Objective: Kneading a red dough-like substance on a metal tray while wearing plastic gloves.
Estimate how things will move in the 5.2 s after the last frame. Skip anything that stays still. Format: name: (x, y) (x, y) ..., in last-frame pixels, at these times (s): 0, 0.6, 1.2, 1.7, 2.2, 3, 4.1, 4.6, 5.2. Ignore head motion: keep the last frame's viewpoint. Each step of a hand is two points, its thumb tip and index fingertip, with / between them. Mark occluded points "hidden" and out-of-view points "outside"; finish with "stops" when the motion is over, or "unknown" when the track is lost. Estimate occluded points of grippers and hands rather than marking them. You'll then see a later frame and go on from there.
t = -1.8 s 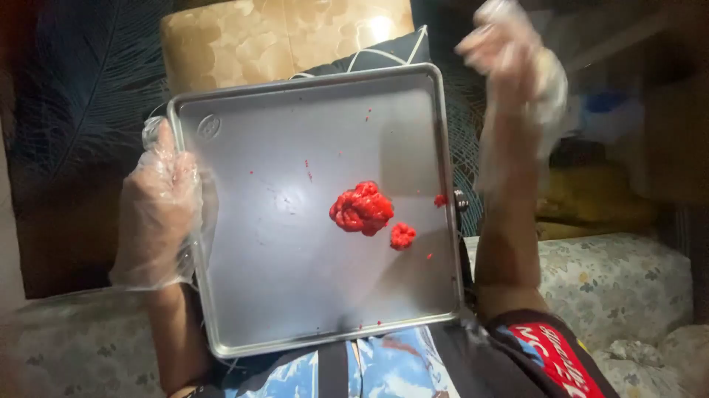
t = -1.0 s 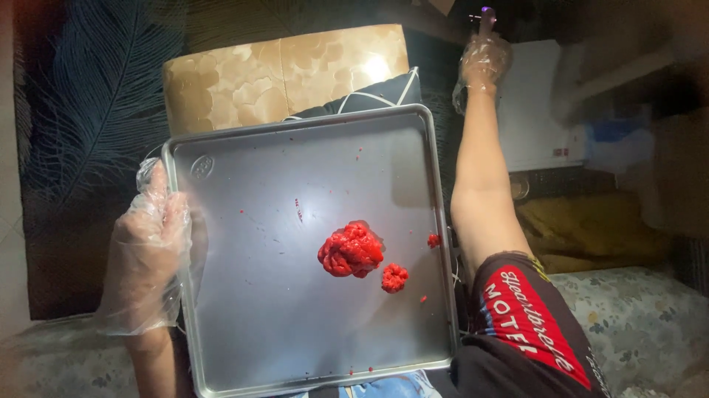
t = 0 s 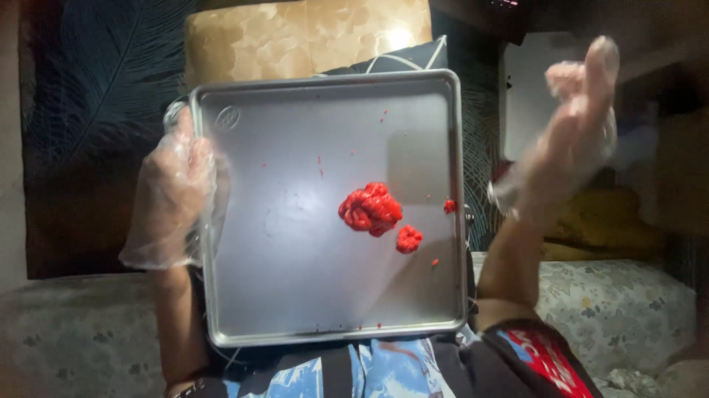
square metal tray: (329, 206) (333, 198) (331, 202) (332, 202) (332, 203) (340, 205) (335, 211) (334, 225) (339, 220)
large lump of red dough: (370, 209) (368, 211) (415, 213) (443, 206) (402, 260) (361, 251) (358, 187) (339, 215) (299, 155)
left hand: (201, 143)/(188, 110) (191, 145)/(190, 112) (192, 146)/(191, 117) (195, 147)/(191, 112) (195, 146)/(204, 158) (202, 138)/(204, 157) (197, 139)/(174, 128) (186, 155)/(187, 126) (192, 139)/(190, 117)
right hand: (576, 117)/(598, 56) (344, 238)/(376, 241) (400, 214)/(396, 214) (422, 222)/(410, 215) (385, 263)/(371, 244) (313, 266)/(318, 249) (346, 223)/(316, 201) (314, 233)/(332, 230) (287, 139)/(275, 143)

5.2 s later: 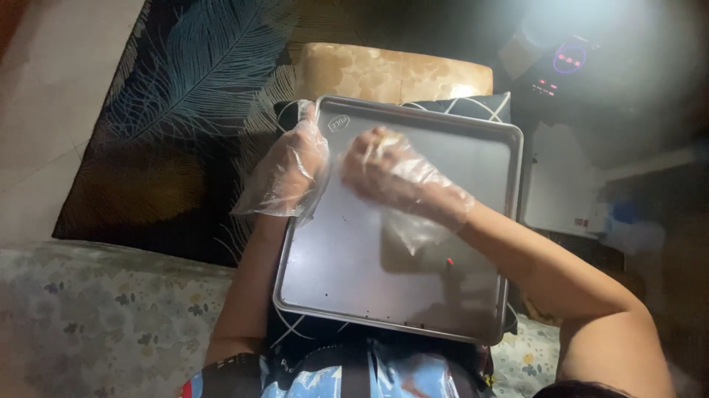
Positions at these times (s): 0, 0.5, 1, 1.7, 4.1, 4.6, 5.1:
square metal tray: (403, 219) (404, 219) (407, 218) (397, 213) (427, 228) (425, 222) (425, 222)
large lump of red dough: (363, 168) (397, 213) (409, 217) (430, 206) (423, 220) (428, 209) (439, 212)
left hand: (311, 124)/(308, 110) (314, 128)/(311, 114) (318, 130)/(313, 109) (311, 133)/(307, 119) (257, 51)/(234, 35) unknown
right hand: (364, 150)/(356, 149) (376, 228)/(391, 215) (400, 234)/(420, 217) (521, 112)/(514, 90) (433, 226)/(437, 210) (417, 245)/(413, 195) (473, 221)/(472, 222)

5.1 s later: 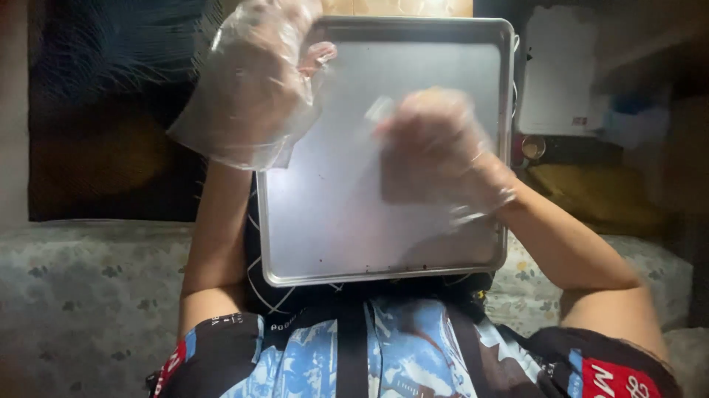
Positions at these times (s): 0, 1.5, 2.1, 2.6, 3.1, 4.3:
square metal tray: (383, 151) (381, 145) (380, 155) (383, 151) (384, 155) (374, 181)
large lump of red dough: (403, 133) (388, 172) (404, 158) (371, 159) (379, 168) (367, 184)
left hand: (326, 43)/(308, 6) (240, 29)/(229, 27) (246, 21)/(233, 35) (246, 28)/(235, 28) (285, 41)/(301, 23) outside/(223, 18)
right hand: (431, 139)/(437, 140) (363, 163)/(378, 157) (417, 196)/(403, 177) (332, 160)/(357, 149) (367, 222)/(359, 154) (338, 221)/(354, 200)

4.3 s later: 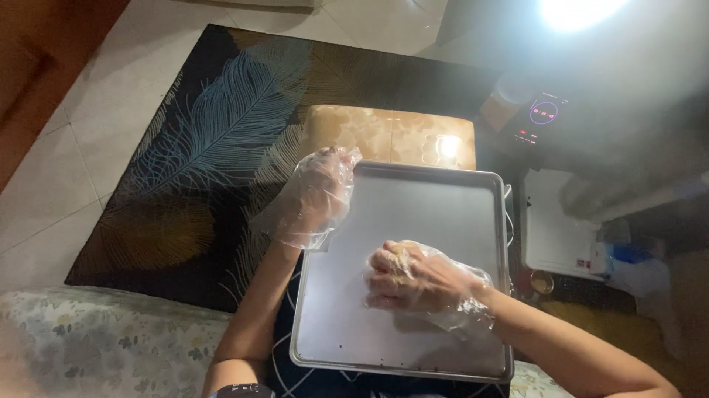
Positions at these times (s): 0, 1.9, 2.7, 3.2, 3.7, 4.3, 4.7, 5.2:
square metal tray: (403, 265) (407, 256) (408, 253) (403, 250) (404, 251) (407, 249) (403, 250) (410, 253)
large lump of red dough: (390, 281) (406, 273) (404, 276) (405, 231) (380, 276) (403, 346) (376, 296) (405, 210)
left hand: (330, 145)/(322, 154) (340, 173)/(343, 153) (325, 166)/(323, 168) (312, 170)/(314, 172) (316, 174)/(316, 164) (309, 181)/(306, 175) (307, 179)/(302, 178) (309, 166)/(321, 161)
right hand: (366, 304)/(380, 288) (387, 302)/(387, 271) (394, 284)/(401, 248) (389, 238)/(389, 231) (401, 282)/(375, 258) (447, 359)/(389, 357) (394, 311)/(366, 291) (405, 208)/(409, 210)

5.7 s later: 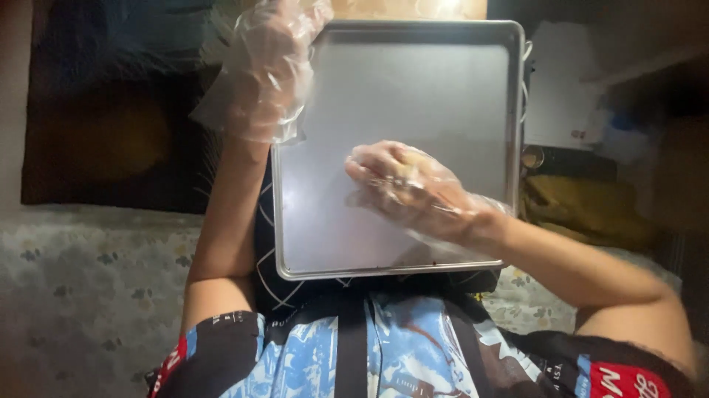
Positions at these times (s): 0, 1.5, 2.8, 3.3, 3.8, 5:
large lump of red dough: (377, 179) (378, 125) (412, 157) (366, 172) (392, 136) (397, 178)
left hand: (266, 19)/(261, 19) outside (279, 8)/(269, 13) (327, 9)/(288, 4) (283, 17)/(269, 16) (281, 32)/(265, 15)
right hand: (353, 189)/(351, 171) (345, 141)/(372, 140) (434, 160)/(432, 137) (339, 186)/(357, 180) (396, 209)/(402, 161) (402, 187)/(388, 185)

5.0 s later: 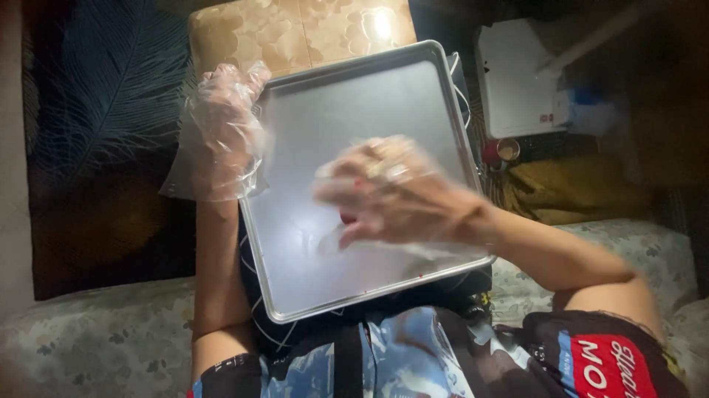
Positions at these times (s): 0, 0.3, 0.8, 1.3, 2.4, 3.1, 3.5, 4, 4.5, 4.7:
square metal tray: (358, 179) (361, 173) (354, 178) (351, 184) (346, 178) (346, 173) (351, 164) (347, 173) stops
large lump of red dough: (353, 203) (337, 195) (348, 170) (345, 171) (335, 188) (360, 183) (341, 172) (359, 179) (329, 182) (324, 179)
left hand: (230, 95)/(212, 85) (215, 87)/(205, 93) (223, 86)/(219, 85) (456, 267)/(511, 245) (297, 194)/(304, 169) (269, 126)/(276, 138) (269, 115)/(277, 133) (264, 133)/(275, 131) stops
right hand: (359, 211)/(347, 212) (310, 206)/(330, 200) (387, 221)/(369, 191) (442, 133)/(391, 120) (315, 201)/(331, 185) (359, 212)/(326, 175) (312, 197)/(318, 175) (389, 202)/(370, 188) (305, 198)/(308, 172) (295, 184)/(310, 172)

